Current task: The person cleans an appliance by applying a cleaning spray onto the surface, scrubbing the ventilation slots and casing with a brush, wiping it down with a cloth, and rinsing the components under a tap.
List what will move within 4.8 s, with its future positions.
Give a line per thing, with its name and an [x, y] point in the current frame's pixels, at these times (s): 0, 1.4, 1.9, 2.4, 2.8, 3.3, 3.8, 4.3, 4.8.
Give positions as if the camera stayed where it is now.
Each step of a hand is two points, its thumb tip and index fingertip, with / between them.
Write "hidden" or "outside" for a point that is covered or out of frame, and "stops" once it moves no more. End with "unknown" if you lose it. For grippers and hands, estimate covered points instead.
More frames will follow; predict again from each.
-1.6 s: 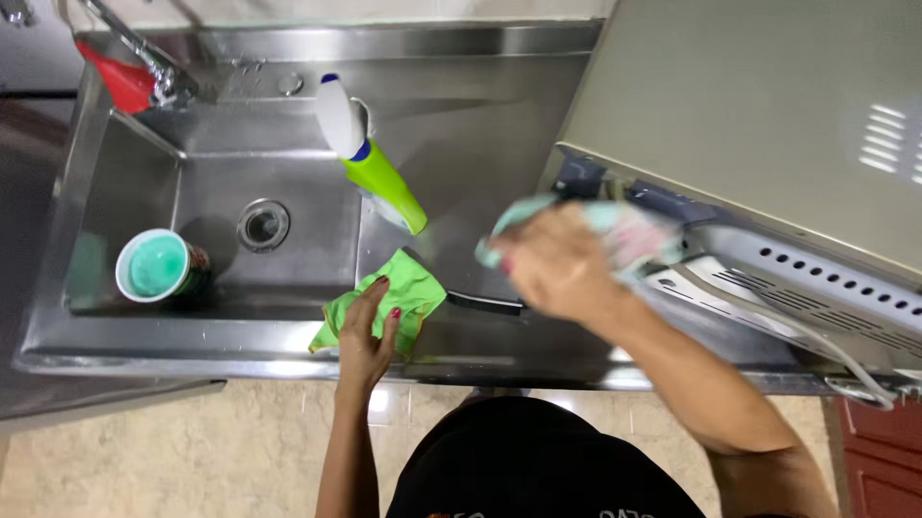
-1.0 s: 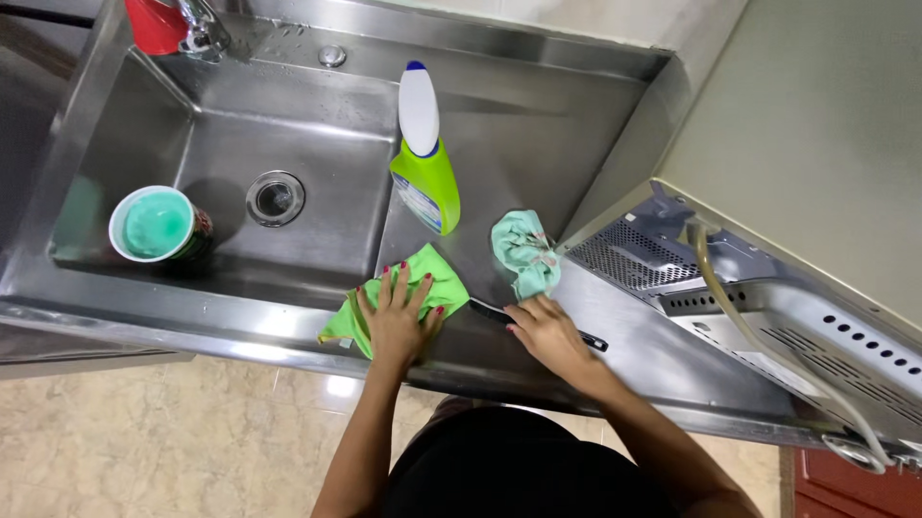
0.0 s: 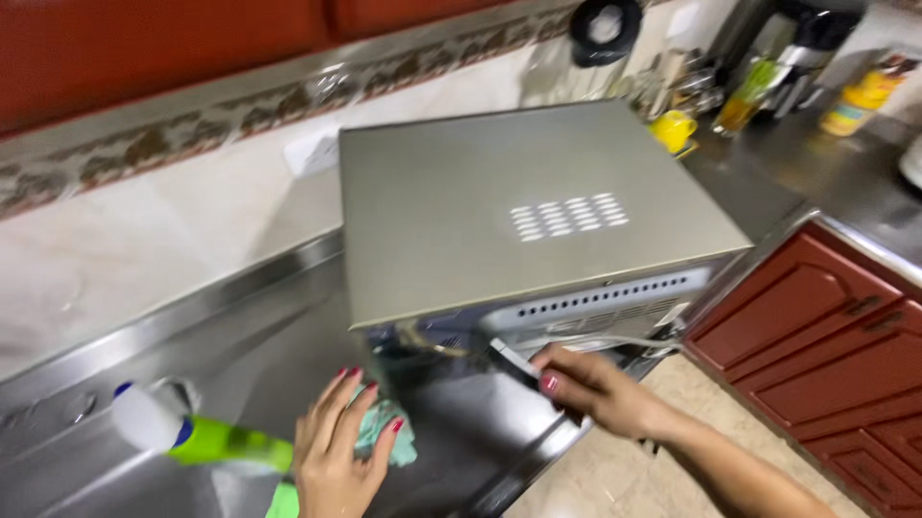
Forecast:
black cleaning brush: [540, 383] [579, 159] [597, 175] [570, 147] [612, 178] [578, 156] [701, 153] [807, 265] [801, 284]
left hand: [394, 415]/[377, 391] [494, 261]/[464, 231] [492, 262]/[464, 231] [492, 260]/[464, 230] [495, 261]/[464, 231] [491, 256]/[464, 229] [491, 254]/[464, 231] [556, 196]/[559, 182] [534, 192]/[537, 183]
right hand: [541, 380]/[535, 389] [545, 166]/[540, 167] [559, 187]/[560, 191] [536, 157]/[533, 157] [576, 192]/[576, 195] [543, 164]/[537, 166] [691, 153]/[689, 150] [806, 256]/[809, 252] [801, 283]/[803, 271]

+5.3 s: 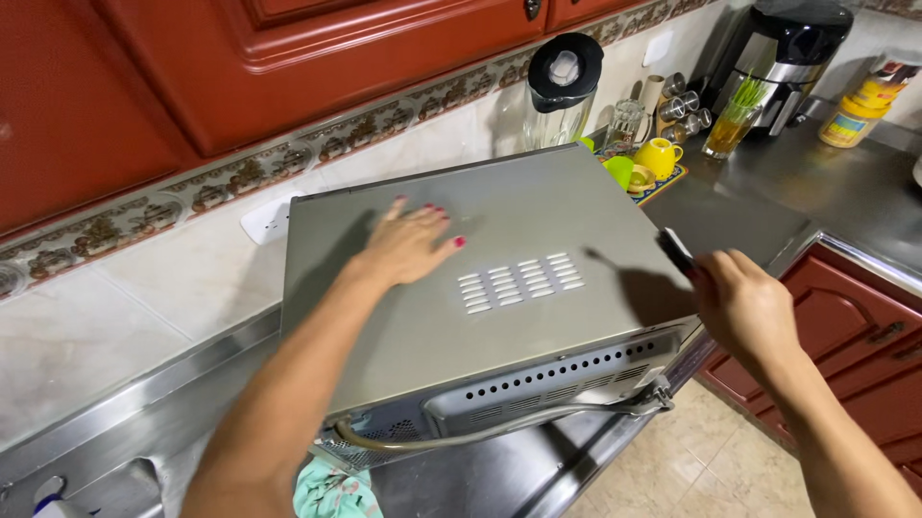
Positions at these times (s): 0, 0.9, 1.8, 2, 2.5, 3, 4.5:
black cleaning brush: [694, 273] [634, 221] [513, 236] [584, 231] [582, 220] [578, 216] [557, 212]
left hand: [463, 241]/[449, 220] [412, 351]/[379, 299] [407, 350]/[367, 299] [403, 350]/[358, 300] [436, 313]/[378, 291] stops
right hand: [695, 273]/[699, 274] [588, 227]/[578, 224] [475, 252]/[476, 254] [544, 240]/[538, 239] [548, 231]/[537, 233] [544, 228]/[529, 230] [528, 224]/[519, 228]

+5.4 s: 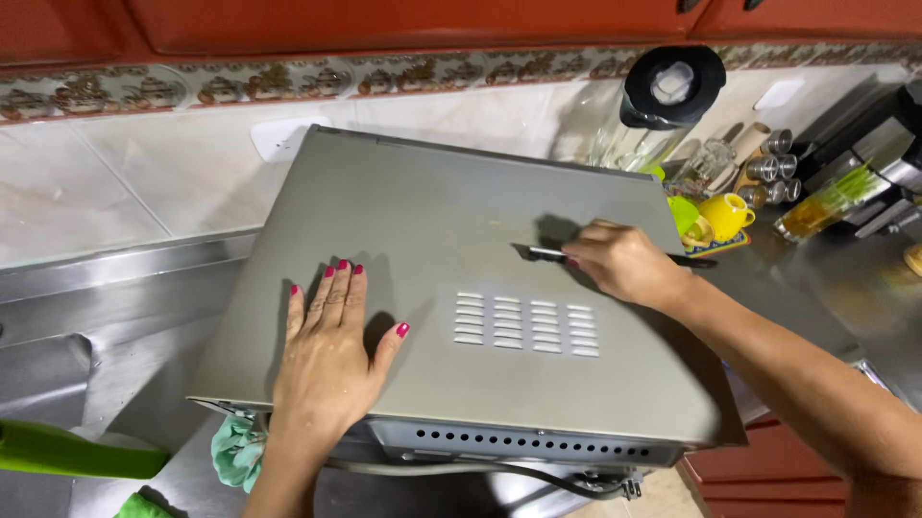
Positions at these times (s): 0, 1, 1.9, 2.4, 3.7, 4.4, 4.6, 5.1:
black cleaning brush: [619, 258] [561, 211] [581, 238] [482, 211] [588, 229] [547, 232] [589, 233] [499, 224]
left hand: [400, 328]/[358, 272] [450, 318]/[425, 281] [653, 440]/[649, 428] [553, 354]/[539, 348] [504, 367]/[496, 352] [492, 369]/[486, 353] stops
right hand: [575, 258]/[564, 252] [529, 245]/[529, 252] [563, 252]/[565, 279] [459, 250]/[468, 253] [573, 275]/[574, 282] [526, 281]/[531, 281] [574, 276]/[576, 281] [472, 269]/[476, 270]

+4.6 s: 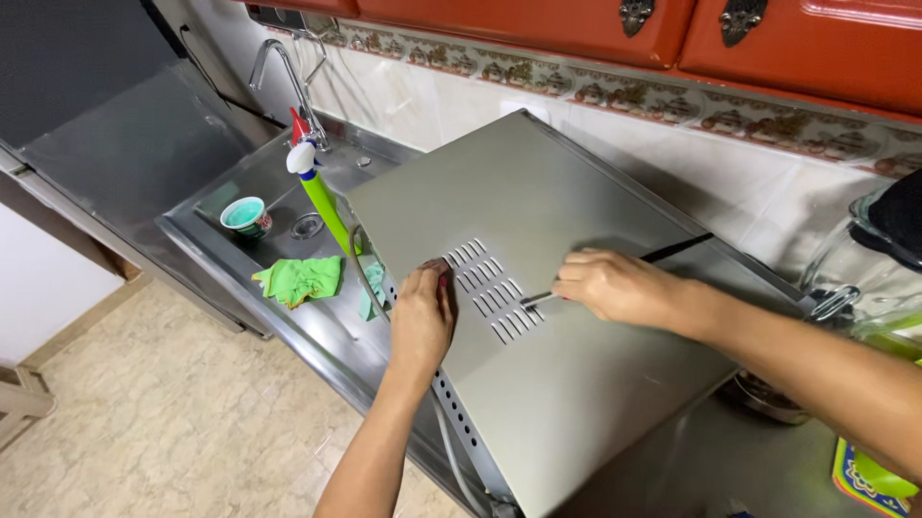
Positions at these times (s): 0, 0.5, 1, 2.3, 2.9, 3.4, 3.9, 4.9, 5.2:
black cleaning brush: [617, 269] [555, 219] [611, 262] [550, 209] [579, 226] [603, 254] [583, 241] [627, 285] [591, 254]
right hand: [566, 288]/[573, 301] [503, 231]/[510, 237] [559, 280]/[565, 288] [501, 220]/[510, 230] [527, 242]/[532, 249] [548, 268]/[559, 278] [531, 260]/[543, 269] [570, 309]/[585, 321] [540, 271]/[550, 282]

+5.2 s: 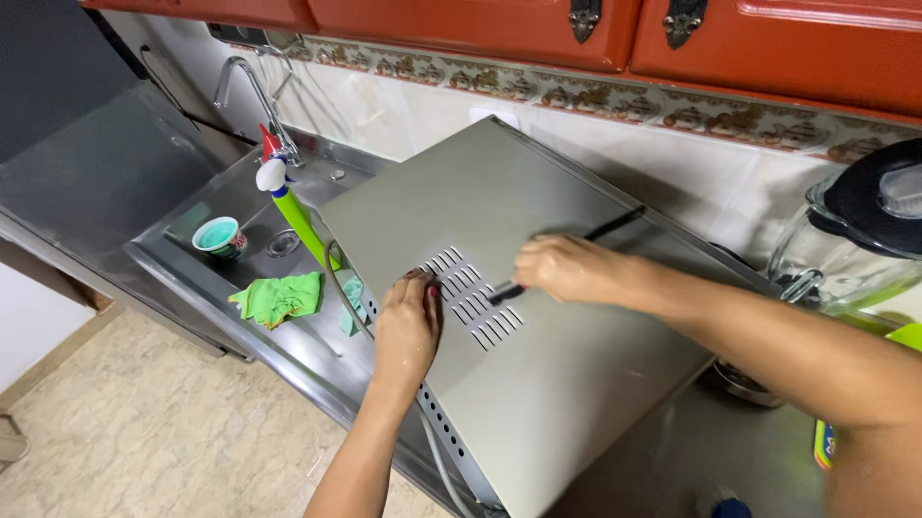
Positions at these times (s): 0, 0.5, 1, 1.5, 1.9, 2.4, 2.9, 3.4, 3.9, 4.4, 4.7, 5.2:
black cleaning brush: [568, 255] [605, 280] [587, 267] [556, 224] [616, 273] [561, 227] [707, 252] [718, 294] [716, 269] [580, 202] [553, 213] [581, 237]
left hand: [431, 290]/[431, 281] [428, 289]/[430, 280] [431, 292]/[431, 279] [436, 289]/[437, 278] [435, 288]/[438, 278] [456, 287]/[454, 279] [546, 346]/[536, 301] [538, 340]/[540, 287] [531, 297]/[542, 265] [402, 215]/[442, 204] [338, 222]/[430, 213] [339, 224]/[431, 220]
right hand: [519, 275]/[529, 285] [558, 310]/[568, 319] [544, 283]/[553, 299] [510, 240]/[524, 250] [563, 302]/[568, 310] [518, 240]/[519, 251] [667, 254]/[654, 256] [686, 300]/[671, 295] [653, 269]/[637, 266] [538, 213]/[540, 232] [502, 222]/[513, 233] [532, 254]/[541, 266]

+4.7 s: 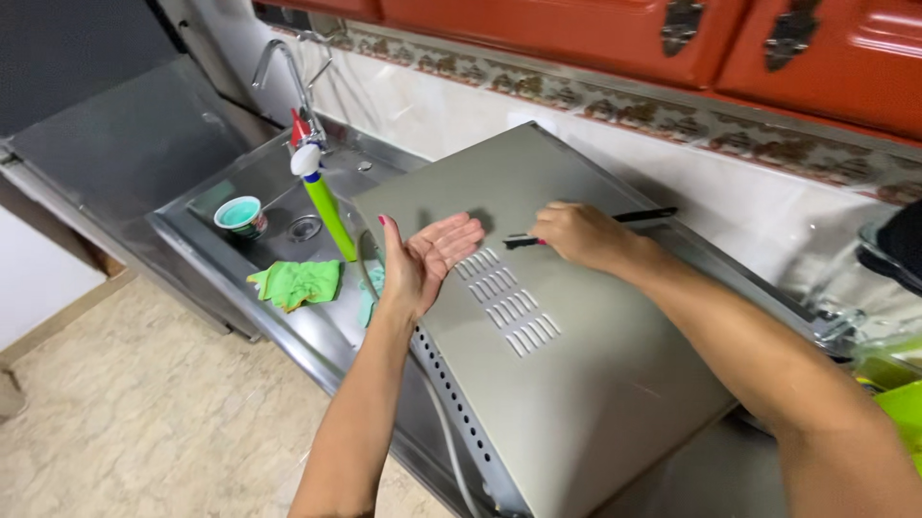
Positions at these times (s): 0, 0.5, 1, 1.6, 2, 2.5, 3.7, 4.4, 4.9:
black cleaning brush: [591, 227] [620, 254] [586, 245] [558, 224] [625, 282] [557, 214] [572, 207] [579, 232] [580, 222]
left hand: [377, 216]/[468, 216] [378, 218]/[468, 222] [379, 220]/[464, 220] [382, 218]/[463, 218] [381, 220]/[461, 218] [385, 219]/[460, 219] [506, 228]/[502, 220] [519, 252]/[519, 253] [508, 239]/[509, 243]
right hand: [538, 232]/[548, 243] [567, 266]/[575, 279] [534, 252]/[546, 266] [503, 234]/[509, 242] [574, 294]/[573, 307] [506, 221]/[518, 231] [520, 222]/[518, 222] [541, 243]/[542, 252] [533, 233]/[543, 239]

